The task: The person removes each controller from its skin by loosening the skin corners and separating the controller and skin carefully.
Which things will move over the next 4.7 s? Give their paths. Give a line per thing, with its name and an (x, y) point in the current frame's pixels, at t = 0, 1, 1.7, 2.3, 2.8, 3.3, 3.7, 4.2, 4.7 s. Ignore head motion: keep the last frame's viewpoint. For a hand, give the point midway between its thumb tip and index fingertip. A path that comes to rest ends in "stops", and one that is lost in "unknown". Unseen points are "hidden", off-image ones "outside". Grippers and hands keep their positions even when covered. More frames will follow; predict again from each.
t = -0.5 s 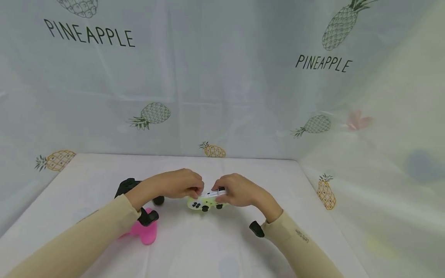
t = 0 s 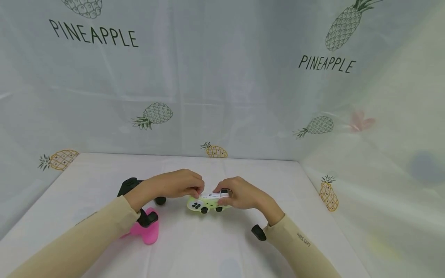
left hand: (197, 200) (194, 199) (189, 201) (190, 202) (188, 202) (188, 201) (187, 201) (187, 200) (183, 208)

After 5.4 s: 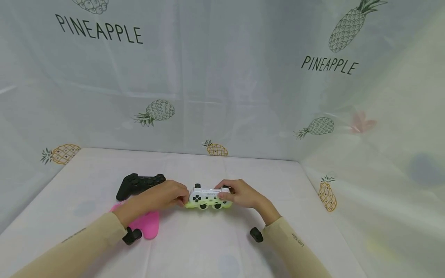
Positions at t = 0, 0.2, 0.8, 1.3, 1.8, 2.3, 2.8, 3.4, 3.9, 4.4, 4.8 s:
white game controller: (210, 196) (210, 195) (210, 194) (210, 191) (210, 188) (206, 189) (203, 193) (205, 197) (203, 203) (206, 204) (206, 204)
lime green silicone controller skin: (210, 203) (210, 202) (210, 201) (211, 198) (210, 194) (206, 193) (203, 197) (205, 201) (202, 207) (205, 209) (205, 209)
left hand: (183, 210) (183, 209) (188, 203) (190, 198) (191, 199) (187, 195) (183, 198) (185, 204) (185, 207) (191, 207) (191, 205)
right hand: (217, 197) (217, 196) (218, 190) (229, 193) (230, 192) (227, 194) (224, 199) (224, 198) (222, 201) (217, 208) (218, 209)

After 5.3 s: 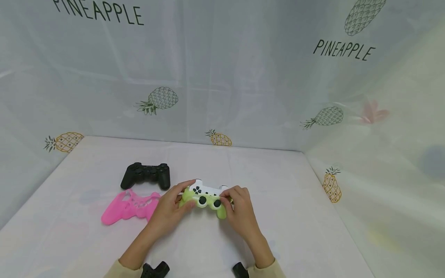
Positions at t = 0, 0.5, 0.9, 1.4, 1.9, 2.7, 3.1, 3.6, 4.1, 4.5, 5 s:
lime green silicone controller skin: (209, 201) (208, 202) (207, 204) (206, 205) (207, 202) (207, 201) (205, 201) (199, 201) (198, 201) (199, 203) (202, 205)
right hand: (221, 202) (221, 204) (221, 208) (221, 214) (221, 209) (215, 202) (210, 202) (210, 204) (209, 206) (208, 208) (209, 214)

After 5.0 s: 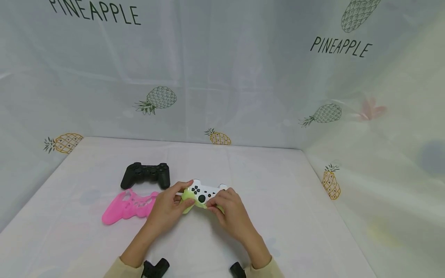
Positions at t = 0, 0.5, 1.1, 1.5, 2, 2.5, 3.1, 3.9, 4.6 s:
white game controller: (207, 194) (206, 194) (204, 191) (204, 188) stops
lime green silicone controller skin: (202, 204) (202, 203) (203, 198) (203, 195) (202, 193) (205, 191) (205, 189) (204, 189) (204, 192)
left hand: (194, 195) (193, 195) (187, 190) (185, 187) (185, 187) (188, 193) (186, 192) (184, 195) (183, 201)
right hand: (208, 212) (208, 210) (215, 199) (219, 194) (220, 194) (223, 194) (223, 193) (223, 197) (223, 200)

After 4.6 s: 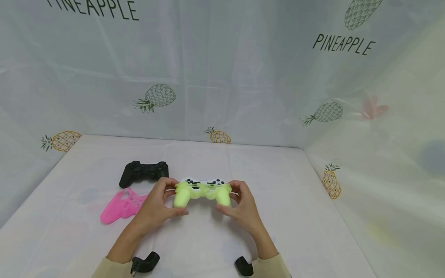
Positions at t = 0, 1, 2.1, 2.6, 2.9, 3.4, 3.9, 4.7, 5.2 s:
white game controller: (204, 186) (202, 195) (204, 198) stops
lime green silicone controller skin: (203, 192) (202, 200) (204, 203) stops
left hand: (183, 200) (181, 209) (185, 213) stops
right hand: (223, 200) (222, 211) (223, 214) (223, 215) (223, 214) (223, 213) (222, 210) (224, 211) (225, 212)

